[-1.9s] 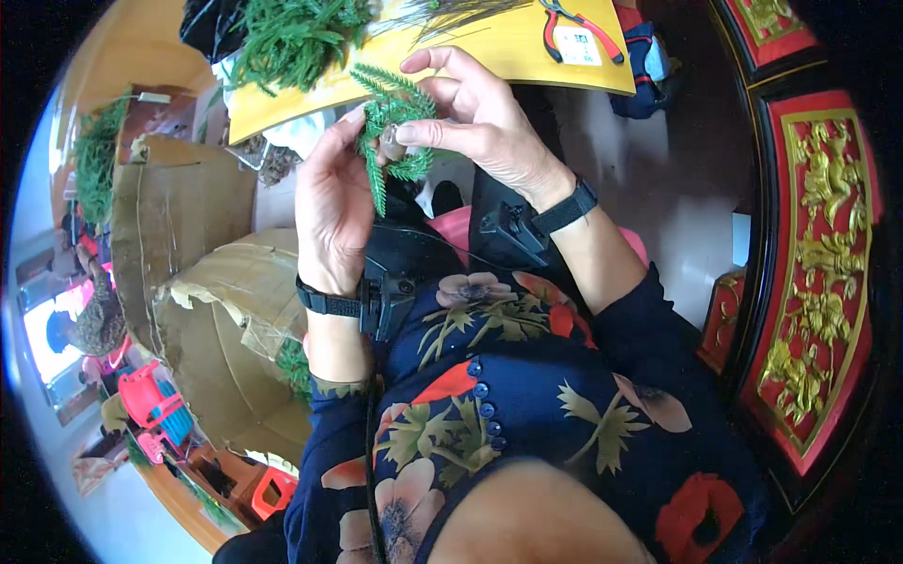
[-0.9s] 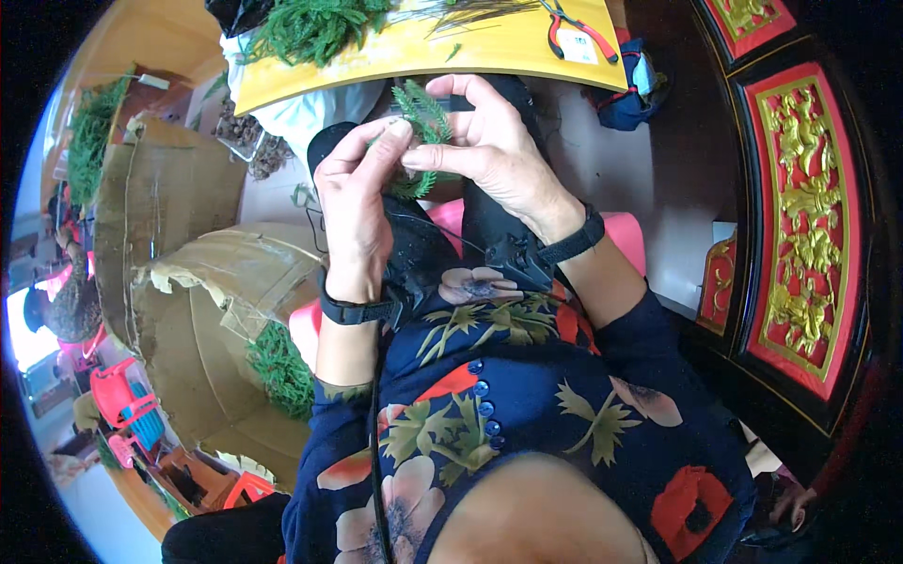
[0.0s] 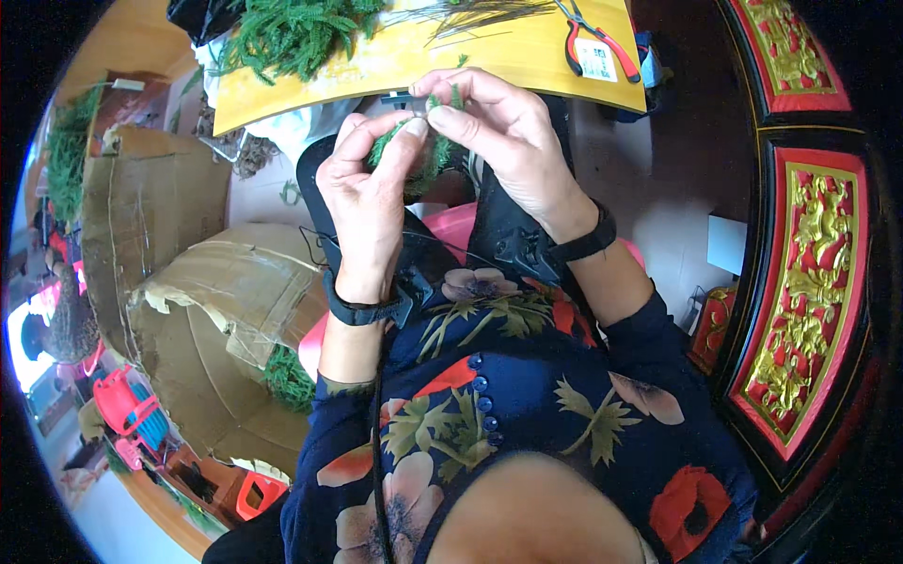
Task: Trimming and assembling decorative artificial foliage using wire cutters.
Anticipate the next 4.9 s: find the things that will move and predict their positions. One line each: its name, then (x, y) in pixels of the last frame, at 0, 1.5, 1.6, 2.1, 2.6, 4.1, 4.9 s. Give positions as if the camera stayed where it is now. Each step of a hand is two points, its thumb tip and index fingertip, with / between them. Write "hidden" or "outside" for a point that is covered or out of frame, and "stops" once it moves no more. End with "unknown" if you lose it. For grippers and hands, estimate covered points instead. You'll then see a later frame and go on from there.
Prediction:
green foliage sprig with pine cone: (420, 149) (463, 125) (463, 126) (446, 134) (441, 127) (415, 129) (418, 140)
red and black pliers: (588, 35) (588, 35) (588, 35) (606, 34) (503, 56) (494, 110) (488, 106)
left hand: (417, 132)/(414, 116) (450, 123)/(441, 113) (452, 119)/(444, 112) (437, 110)/(440, 107) (431, 114)/(429, 109) (400, 109)/(401, 103) (402, 109)/(404, 101)
right hand: (434, 127)/(429, 112) (500, 69)/(510, 61) (557, 50)/(592, 35) (575, 52)/(598, 44) (458, 106)/(452, 91) (512, 147)/(481, 111) (483, 136)/(479, 104)

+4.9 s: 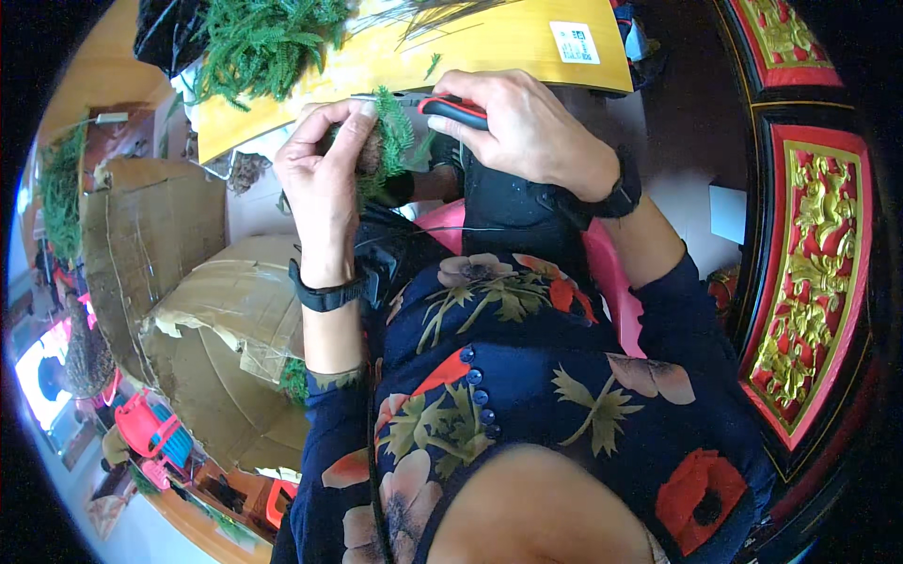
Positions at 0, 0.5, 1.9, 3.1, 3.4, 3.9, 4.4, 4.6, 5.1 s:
green foliage sprig with pine cone: (384, 144) (379, 187) (386, 144) (366, 137) (361, 131) (348, 131) (352, 143) (357, 149) (374, 154)
red and black pliers: (440, 106) (441, 101) (434, 112) (381, 94) (364, 94) (383, 106) (387, 108) (390, 109) (406, 102)
left hand: (363, 116)/(365, 107) (358, 134)/(377, 123) (364, 110)/(366, 107) (335, 104)/(337, 101) (331, 102)/(334, 100) (322, 110)/(319, 104) (326, 119)/(327, 112) (333, 121)/(338, 115) (344, 117)/(354, 113)
right hand: (451, 130)/(444, 97) (453, 107)/(429, 77) (438, 136)/(442, 108) (425, 100)/(427, 74) (424, 92)/(414, 45) (417, 128)/(405, 99) (429, 130)/(401, 105) (430, 123)/(409, 102) (439, 121)/(432, 106)

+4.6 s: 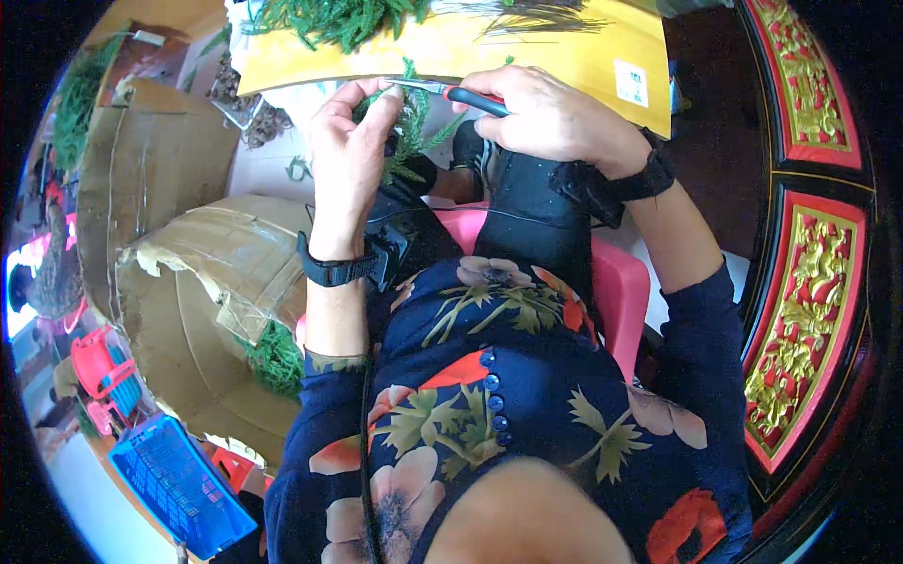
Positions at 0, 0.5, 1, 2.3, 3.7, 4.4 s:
green foliage sprig with pine cone: (406, 127) (424, 135) (423, 136) hidden hidden hidden
red and black pliers: (459, 94) (489, 90) (481, 87) (634, 57) (622, 58) (636, 69)
left hand: (393, 92)/(397, 88) (406, 90)/(416, 91) (422, 102)/(428, 103) (480, 48)/(482, 31) (502, 17)/(491, 12) (533, 12)/(530, 10)
right hand: (484, 122)/(467, 97) (495, 122)/(490, 106) (485, 115)/(481, 98) (617, 70)/(645, 62) (608, 65)/(634, 48) (609, 43)/(591, 47)

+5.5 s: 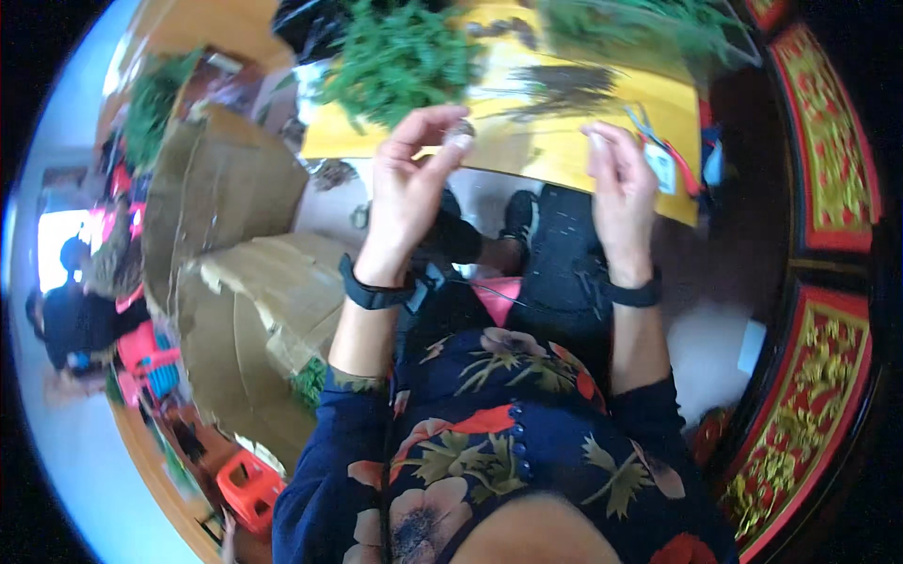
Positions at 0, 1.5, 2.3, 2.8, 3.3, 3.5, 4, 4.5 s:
small brown pine cone: (460, 134) hidden (401, 299) (373, 294) (383, 312) (387, 311) (395, 309) (397, 309)
thin dark wire: (562, 131) hidden hidden hidden hidden hidden (417, 330) (403, 314)
left hand: (463, 140)/(466, 121) (424, 300)/(431, 283) (413, 319)/(387, 265) (387, 306)/(356, 266) (393, 329)/(378, 284) (398, 330)/(383, 284) (403, 331)/(369, 277) (397, 327)/(387, 280)
right hand: (594, 140)/(588, 129) (594, 131)/(591, 121) (520, 152)/(513, 136) (462, 331)/(448, 319) outside outside (450, 343)/(442, 335) (443, 331)/(442, 327)

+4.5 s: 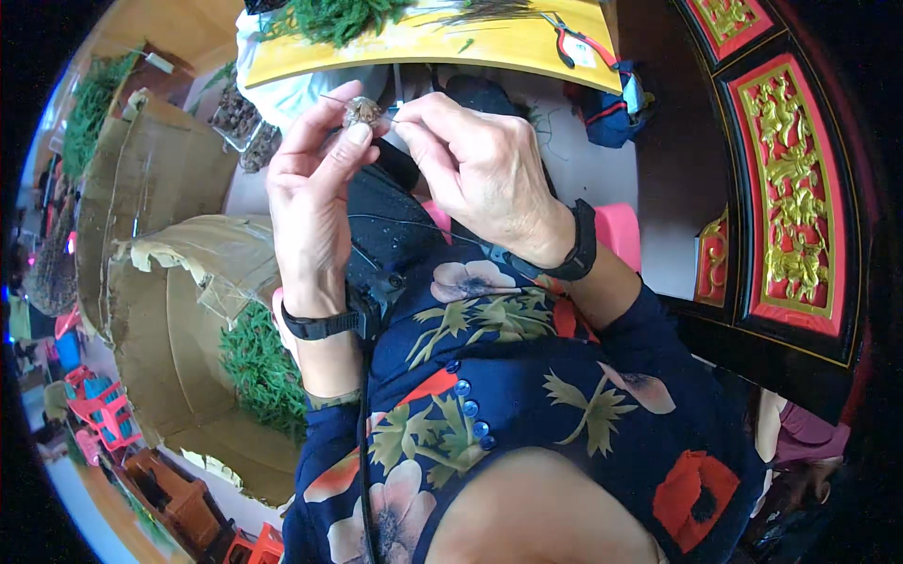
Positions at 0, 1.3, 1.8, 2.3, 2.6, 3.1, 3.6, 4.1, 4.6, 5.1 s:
small brown pine cone: (361, 114) (358, 117) (360, 122) (360, 125) (374, 125) (391, 132) (390, 168) (385, 166) (384, 152) (387, 144)
thin dark wire: (370, 113) (365, 119) (370, 127) (371, 116) (380, 115) (389, 120) (384, 153) (382, 122) (393, 123) (389, 124)
left hand: (362, 127)/(350, 90) (320, 123)/(337, 94) (326, 129)/(337, 100) (327, 124)/(345, 100) (341, 126)/(362, 104) (368, 123)/(387, 113) (361, 154)/(391, 136) (374, 147)/(377, 121) (377, 136)/(396, 147) (378, 137)/(390, 150)
right hand: (416, 133)/(414, 124) (408, 127)/(400, 122) (406, 127)/(402, 122) (403, 112)/(397, 111) (414, 106)/(405, 108) (429, 110)/(432, 105) (424, 123)/(416, 120) (396, 127)/(384, 128) (408, 121)/(405, 121) (401, 121)/(397, 120)

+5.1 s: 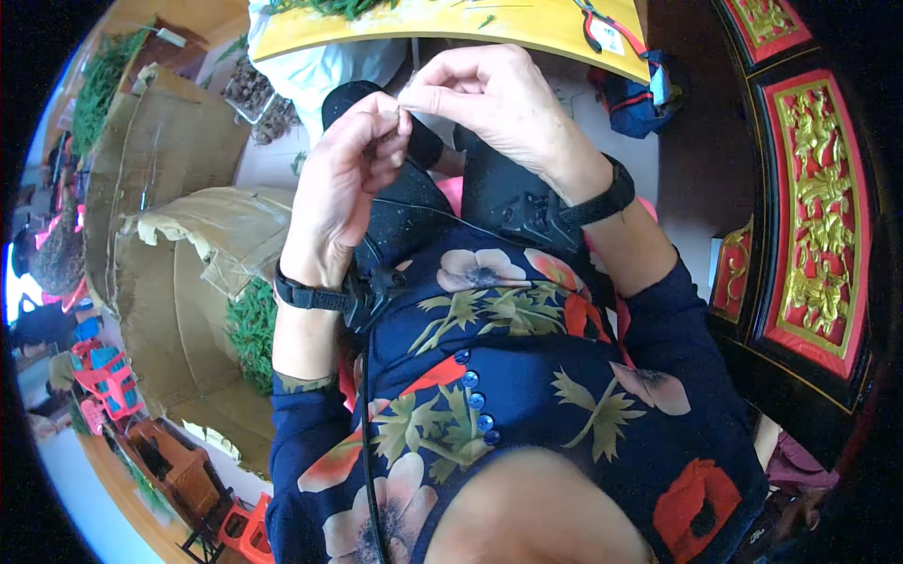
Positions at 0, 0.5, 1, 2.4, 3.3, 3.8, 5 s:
small brown pine cone: (396, 124) (399, 115) (402, 106) (409, 78) (413, 78) (427, 80) (427, 61)
thin dark wire: (401, 102) (410, 101) (413, 72) (399, 35) (435, 71) (447, 60) (449, 47)
left hand: (388, 115)/(401, 129) (404, 106)/(417, 116) (399, 92)/(424, 96) (400, 62)/(422, 59) (432, 73)/(426, 63) (438, 78)/(431, 59) (438, 59)/(420, 40)
right hand: (413, 99)/(410, 97) (419, 90)/(414, 96) (438, 62)/(430, 56) (457, 14)/(453, 12) (463, 76)/(456, 60) (464, 86)/(450, 81) (471, 57)/(461, 50)

